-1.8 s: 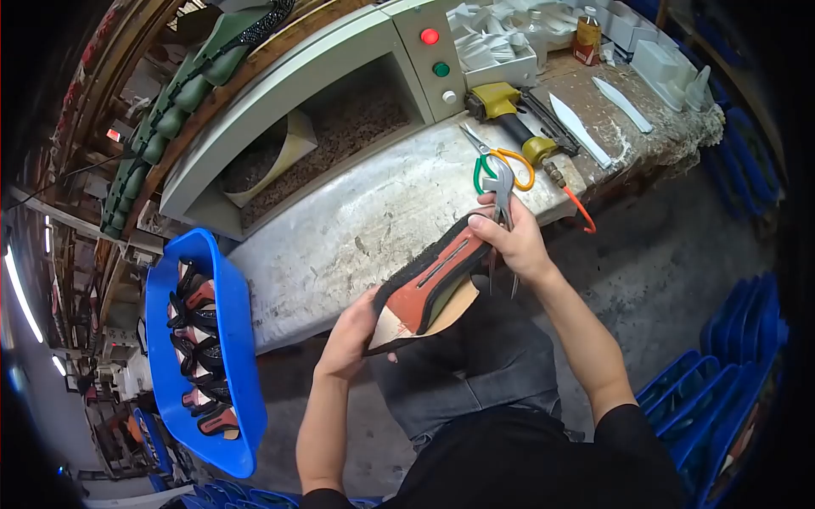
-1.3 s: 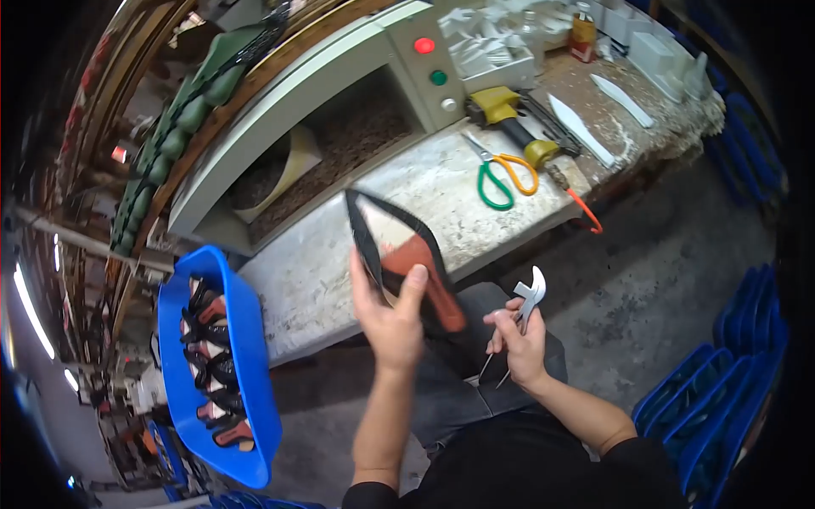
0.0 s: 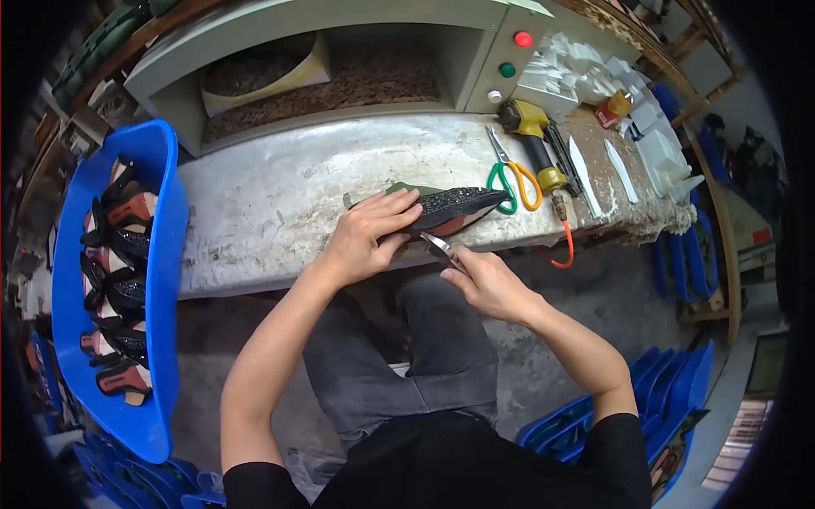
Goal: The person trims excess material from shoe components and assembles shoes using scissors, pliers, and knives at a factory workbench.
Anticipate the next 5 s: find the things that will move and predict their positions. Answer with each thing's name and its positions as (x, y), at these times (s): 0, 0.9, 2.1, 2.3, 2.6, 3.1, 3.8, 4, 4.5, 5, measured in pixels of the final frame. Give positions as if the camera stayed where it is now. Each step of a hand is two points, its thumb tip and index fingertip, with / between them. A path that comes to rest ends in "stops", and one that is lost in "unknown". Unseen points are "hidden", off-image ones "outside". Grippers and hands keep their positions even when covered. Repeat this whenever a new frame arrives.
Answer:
black studded pointed shoe on green last: (430, 209) (425, 209) (429, 202) (430, 202) (428, 199) (433, 207) (453, 213) stops
metal lasting pliers: (446, 253) (434, 240) (460, 218) (449, 219) (466, 224) (433, 230) (467, 239) (470, 234) (468, 243) (472, 236)
left hand: (401, 238)/(421, 211) (394, 224)/(410, 187) (417, 214)/(423, 176) (423, 228)/(431, 190) (410, 223)/(420, 177) (399, 251)/(422, 189) (449, 226)/(455, 190) (448, 225)/(455, 189) (447, 231)/(457, 191) (454, 214)/(453, 200)
right hand: (450, 275)/(455, 268) (446, 258)/(444, 242) (451, 243)/(454, 229) (452, 248)/(454, 233) (432, 233)/(432, 217) (434, 253)/(435, 243) (465, 261)/(458, 262) (472, 254)/(476, 250) (471, 263)/(478, 257) (475, 260)/(480, 256)

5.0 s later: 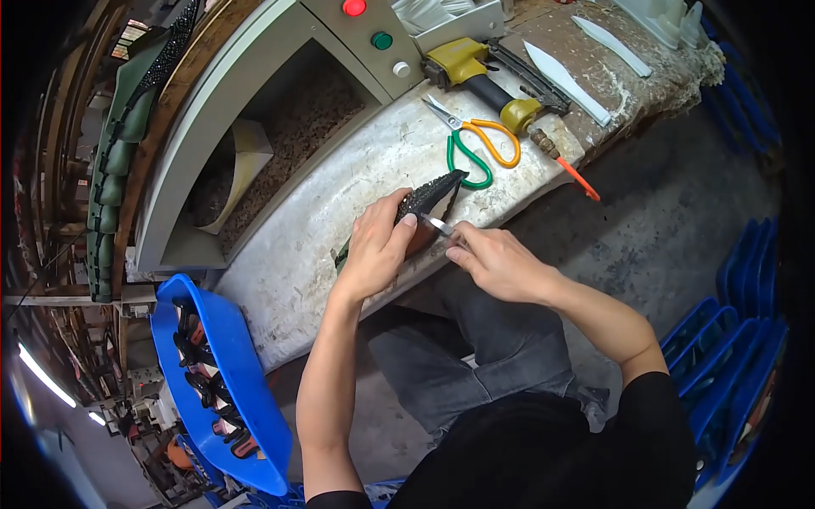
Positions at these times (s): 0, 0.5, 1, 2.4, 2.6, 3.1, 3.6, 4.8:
metal lasting pliers: (442, 229) (440, 233) (451, 229) (431, 248) (429, 243) (444, 244) (465, 214) (461, 183)
left hand: (407, 219)/(409, 197) (414, 221)/(410, 199) (420, 218)/(407, 197) (409, 212)/(408, 188) (406, 216)/(405, 192) (415, 219)/(404, 187) (408, 228)/(389, 172) (408, 209)/(393, 188)
right hand: (455, 253)/(461, 245) (452, 256)/(460, 249) (460, 249)/(468, 242) (430, 256)/(427, 268) (424, 263)/(431, 266) (444, 266)/(446, 268) (418, 222)/(419, 218) (447, 187)/(445, 192)

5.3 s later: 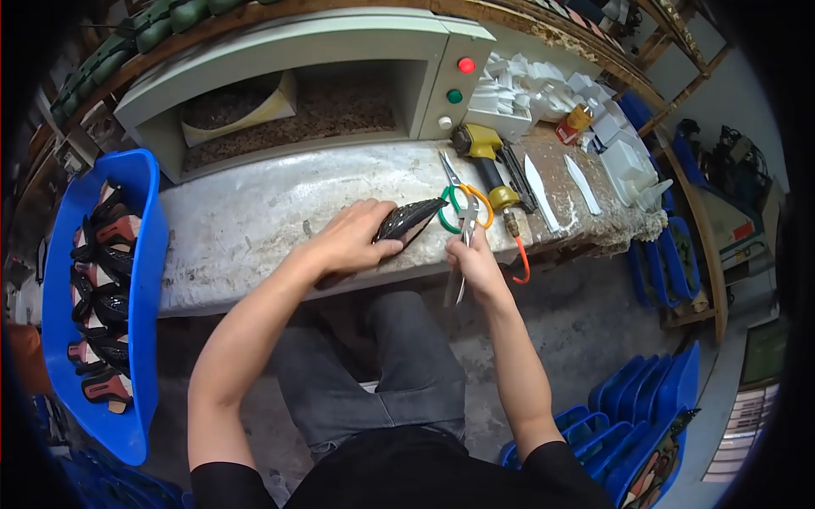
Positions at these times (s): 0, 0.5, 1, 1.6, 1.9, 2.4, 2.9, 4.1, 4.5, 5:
black studded pointed shoe on green last: (392, 229) (342, 348) (344, 365) (318, 391) (318, 404) (320, 455) (323, 471) (345, 359) (349, 370) (357, 374)
metal lasting pliers: (466, 232) (404, 219) stops
green and orange handled scissors: (458, 193) (458, 193) (458, 193) (463, 189) (459, 266) (458, 375) (452, 403) (461, 352) (454, 356) (425, 380)
left hand: (395, 247)/(390, 213) (338, 366)/(332, 314) (334, 382)/(333, 326) (287, 375)/(315, 340) (290, 388)/(326, 358) (295, 426)/(350, 414) (311, 424)/(363, 432) (373, 402)/(324, 295) (368, 411)/(319, 312) (366, 392)/(337, 312)
right hand: (453, 238)/(453, 231) (358, 291)/(341, 272) (377, 288)/(364, 257) (463, 204)/(469, 191) (458, 290)/(461, 253) (481, 385)/(440, 354) (479, 400)/(447, 387) (480, 353)/(456, 334) (464, 371)/(436, 356) (422, 390)/(416, 373)

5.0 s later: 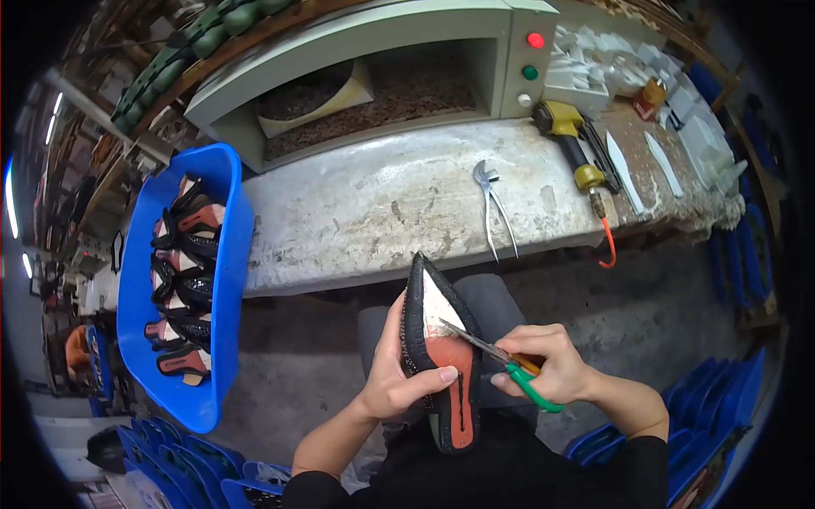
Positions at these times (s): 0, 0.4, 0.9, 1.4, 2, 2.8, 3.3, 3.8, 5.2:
black studded pointed shoe on green last: (441, 351) (443, 353) (439, 328) (383, 196) (387, 206) outside outside stops
green and orange handled scissors: (507, 360) (567, 357) (547, 422) (580, 294) (550, 232) (544, 305) (588, 269) (573, 386) (543, 177)
left hand: (448, 370)/(424, 289) (429, 343)/(442, 299) (421, 315)/(427, 275) (399, 192)/(378, 156) (374, 257)/(351, 243) outside (582, 268)/(580, 250) (567, 327)/(565, 342) (457, 341)/(468, 323)
right hand: (502, 371)/(498, 353) (561, 364)/(568, 347) (539, 416)/(537, 417) (573, 313)/(581, 281) (554, 255)/(559, 226) (546, 321)/(552, 293) (588, 306)/(605, 270) (578, 405)/(589, 386) (545, 193)/(554, 173)

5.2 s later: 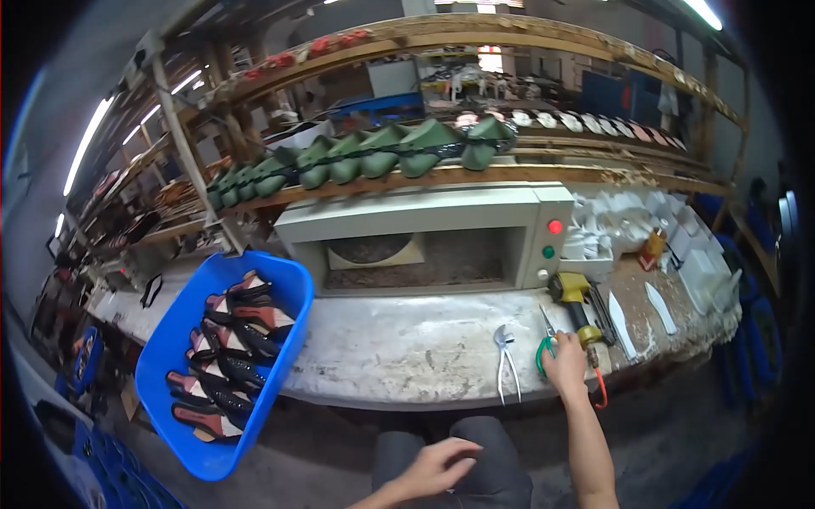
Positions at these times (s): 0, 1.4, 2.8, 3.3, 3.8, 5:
black studded shoe on green last with tan flap: hidden hidden (139, 336) (179, 357) (382, 420) (404, 377)
left hand: (467, 463)/(478, 450) (218, 315)/(231, 322) (135, 347)/(129, 340) (165, 391)/(149, 363) (333, 471)/(331, 441) (401, 394)/(392, 367)
right hand: (551, 351)/(560, 334) (552, 363)/(556, 342) (541, 348)/(546, 337) (544, 347)/(549, 336) (476, 382)/(440, 381) (504, 364)/(508, 343)

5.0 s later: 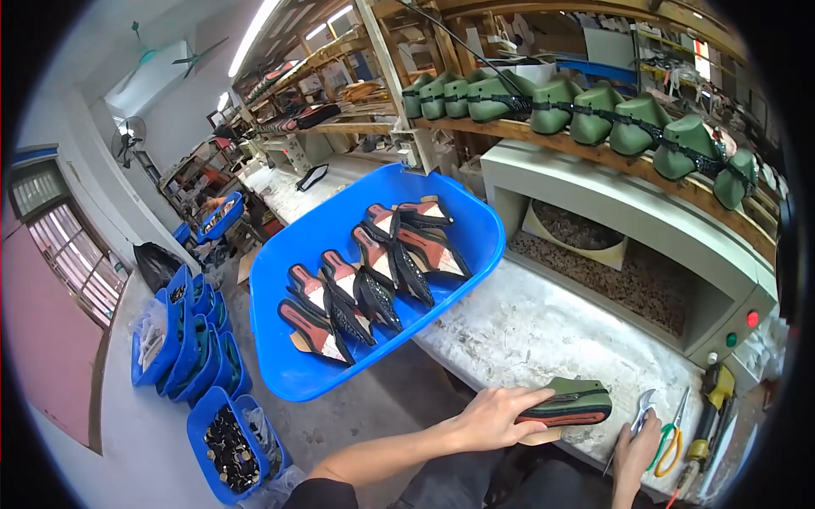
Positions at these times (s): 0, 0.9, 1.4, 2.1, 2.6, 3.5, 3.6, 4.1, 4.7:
metal lasting pliers: (638, 417) (611, 483) (594, 470) (588, 464) (602, 487) (593, 479) (597, 474) (601, 453) (606, 455)
black studded shoe on green last with tan flap: (554, 407) (603, 431) (603, 433) (601, 434) (602, 434) (618, 424) stops
left hand: (539, 424)/(549, 389) (579, 441)/(609, 423) (572, 439)/(604, 433) (581, 443)/(610, 421) (588, 446)/(608, 420) (590, 432)/(611, 401) (592, 431)/(613, 401) (589, 436)/(609, 411) (600, 432)/(607, 413)
right hand: (631, 432)/(649, 413) (596, 496)/(595, 486) (581, 487)/(585, 485) (579, 475)/(587, 472) (580, 499)/(584, 495) (578, 488)/(569, 488) (585, 483)/(579, 483) (589, 467)/(597, 466) (593, 471)/(601, 468)

